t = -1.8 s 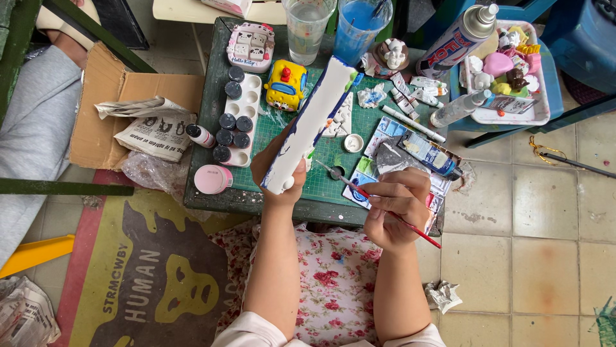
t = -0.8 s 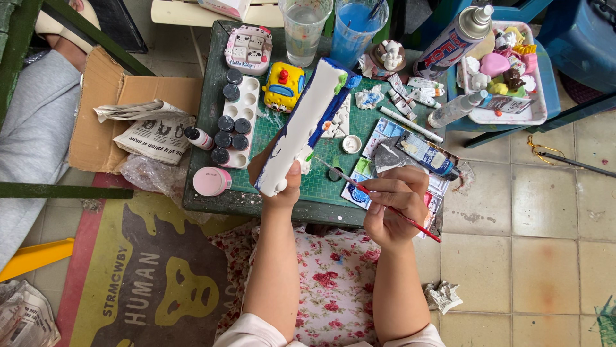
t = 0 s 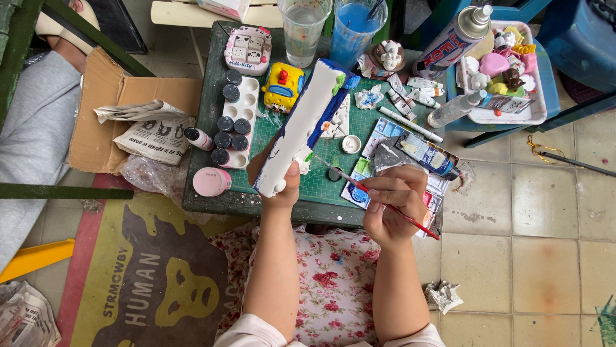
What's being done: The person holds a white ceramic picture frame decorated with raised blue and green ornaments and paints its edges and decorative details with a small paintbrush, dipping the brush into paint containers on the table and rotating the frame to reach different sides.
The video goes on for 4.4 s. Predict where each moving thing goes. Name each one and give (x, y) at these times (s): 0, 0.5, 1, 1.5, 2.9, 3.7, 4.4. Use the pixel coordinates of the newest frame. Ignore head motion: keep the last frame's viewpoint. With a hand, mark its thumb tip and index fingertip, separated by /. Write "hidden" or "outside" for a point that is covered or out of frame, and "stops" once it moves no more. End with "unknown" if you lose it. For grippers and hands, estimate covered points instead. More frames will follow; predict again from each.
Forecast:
white and blue ceramic picture frame: (304, 127) (305, 129) (304, 105) (291, 92) (309, 96) (297, 100) (303, 97)
red-handled paintbrush: (376, 198) (377, 197) (394, 171) (389, 172) (418, 197) (381, 171) (370, 169)
left hand: (296, 162)/(286, 132) (296, 164)/(289, 136) (288, 145)/(284, 122) (274, 136)/(265, 113) (278, 132)/(294, 103) (278, 134)/(282, 112) (292, 136)/(280, 119)
right hand: (371, 191)/(377, 195) (373, 190)/(378, 195) (390, 172)/(395, 175) (385, 167)/(392, 170) (416, 194)/(421, 196) (377, 176)/(379, 172) (364, 175)/(365, 170)

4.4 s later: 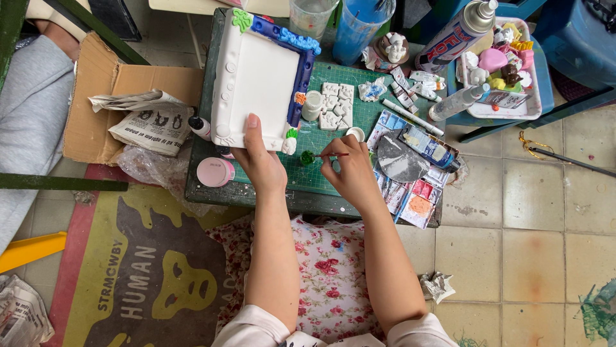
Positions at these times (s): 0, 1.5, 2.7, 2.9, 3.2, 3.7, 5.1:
white and blue ceramic picture frame: (263, 85) (297, 109) (305, 234) (306, 248) (313, 263) (322, 279) (328, 226)
red-handled paintbrush: (330, 155) (393, 184) outside outside outside outside outside
left hand: (251, 121)/(243, 105) (292, 145)/(276, 112) (314, 288)/(299, 254) (313, 282)/(288, 236) (318, 284)/(290, 282) (324, 304)/(290, 319) (294, 311)/(292, 252)
right hand: (325, 161)/(325, 156) (404, 184)/(399, 180) outside outside outside outside outside

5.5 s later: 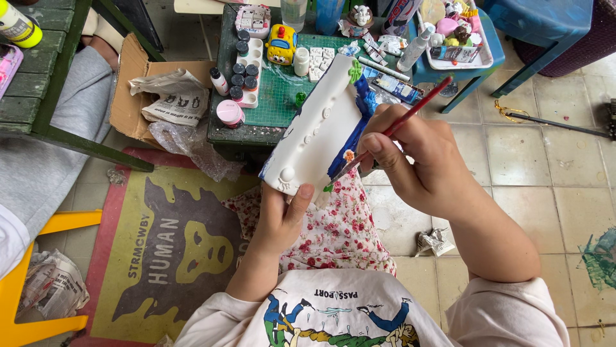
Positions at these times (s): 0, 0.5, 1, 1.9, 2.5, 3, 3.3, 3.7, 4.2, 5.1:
white and blue ceramic picture frame: (319, 128) (318, 128) (317, 128) (314, 127) (310, 122) (307, 121) (306, 120) (300, 121) (273, 112) (269, 127)
red-handled paintbrush: (389, 131) (362, 140) (369, 142) (373, 160) (414, 178) (414, 182) (412, 186) (436, 182) (406, 133) (325, 113)
left hand: (306, 191)/(296, 157) (312, 185)/(300, 153) (310, 186)/(300, 154) (303, 183)/(291, 153) (289, 173)/(275, 144) (284, 171)/(270, 140) (282, 170)/(267, 140) (273, 164)/(262, 136) (266, 142)/(268, 120) (271, 151)/(265, 133)
right hand: (371, 136)/(371, 145) (346, 149)/(350, 149) (349, 154)/(351, 153) (349, 172)/(354, 168) (390, 177)/(385, 173) (395, 182)/(387, 177) (393, 185)/(386, 178) (437, 182)/(422, 170) (399, 132)/(399, 127) (321, 118)/(322, 112)

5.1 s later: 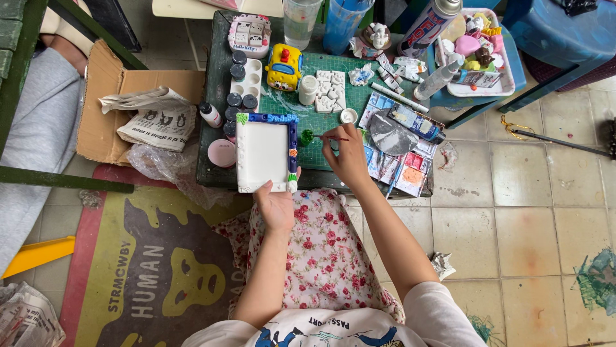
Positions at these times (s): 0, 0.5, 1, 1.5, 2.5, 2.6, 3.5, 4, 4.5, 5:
white and blue ceramic picture frame: (267, 152) (266, 154) (269, 152) (280, 185) (282, 189) (282, 189) (282, 187) (281, 184) (282, 183) (277, 178)
red-handled paintbrush: (330, 137) (332, 137) (432, 203) (428, 313) (425, 323) (422, 322) (426, 313) (427, 311) (434, 312) (432, 308)
left hand: (269, 181)/(262, 156) (268, 183)/(262, 157) (263, 192)/(267, 160) (279, 233)/(261, 198) (282, 239)/(260, 203) (281, 239)/(261, 203) (282, 237)/(259, 202) (281, 234)/(261, 199) (283, 233)/(261, 197) (278, 229)/(255, 194)
right hand: (325, 141)/(326, 136) (327, 140)/(328, 136) (434, 204)/(437, 200) (419, 303)/(432, 306) (412, 301)/(424, 315) (405, 300)/(418, 313) (410, 293)/(425, 302) (412, 288)/(426, 299) (419, 288)/(435, 302) (419, 286)/(432, 298)

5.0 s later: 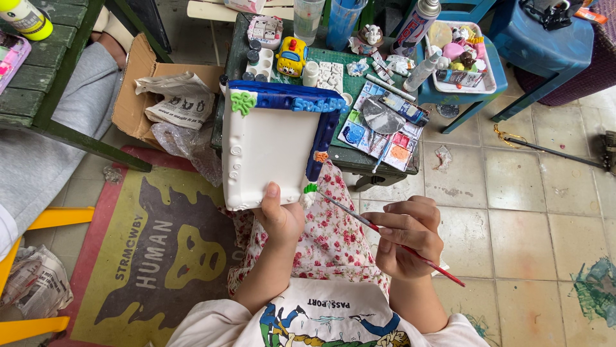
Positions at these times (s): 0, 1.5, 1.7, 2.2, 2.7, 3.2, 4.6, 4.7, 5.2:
white and blue ceramic picture frame: (277, 147) (274, 140) (274, 139) (275, 134) (293, 132) (297, 132) (257, 133) (251, 135) (242, 136)
red-handled paintbrush: (390, 239) (378, 230) (379, 231) (402, 228) (374, 233) (377, 231) (371, 126) (358, 121) (322, 118)
left hand: (274, 188)/(257, 160) (271, 182)/(256, 155) (271, 182)/(257, 155) (267, 172)/(267, 145) (274, 159)/(290, 144) (275, 158)/(294, 144) (228, 148)/(244, 137) (220, 148)/(235, 136) (213, 151)/(226, 137)
right hand: (381, 222)/(390, 230) (370, 217)/(375, 223) (371, 217)/(378, 224) (402, 226)/(411, 224) (370, 222)/(376, 226) (369, 222)/(378, 224) (365, 121)/(364, 126) (351, 118)/(350, 122) (316, 117)/(318, 118)

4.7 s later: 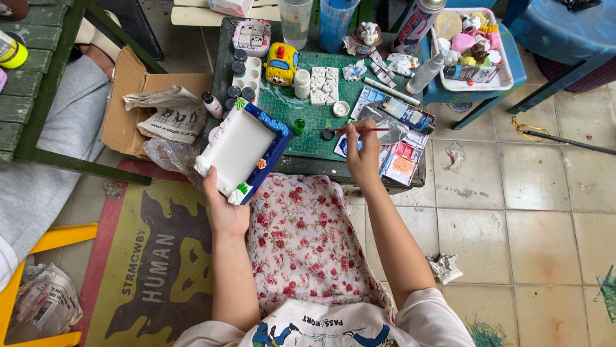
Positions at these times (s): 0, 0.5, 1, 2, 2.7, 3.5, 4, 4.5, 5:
white and blue ceramic picture frame: (243, 151) (233, 154) (235, 154) (247, 152) (282, 157) (282, 158) (281, 159) (282, 161) (281, 164)
red-handled paintbrush: (358, 129) (319, 126) (320, 126) (393, 124) (351, 202) (351, 207) (353, 209) (355, 207) (370, 202)
left hand: (209, 170)/(227, 153) (202, 174)/(216, 155) (204, 174)/(216, 156) (207, 173)/(226, 154) (228, 181)/(256, 161) (226, 182)/(257, 159) (226, 184)/(256, 160) (227, 185)/(257, 160) (233, 194)/(232, 149)
right hand: (350, 126)/(350, 131) (312, 126)/(315, 127) (312, 125)/(317, 126) (399, 117)/(393, 120) (337, 199)/(337, 194) (334, 201)/(338, 199) (336, 202)/(340, 200) (339, 202)/(344, 198) (359, 195)/(361, 194)

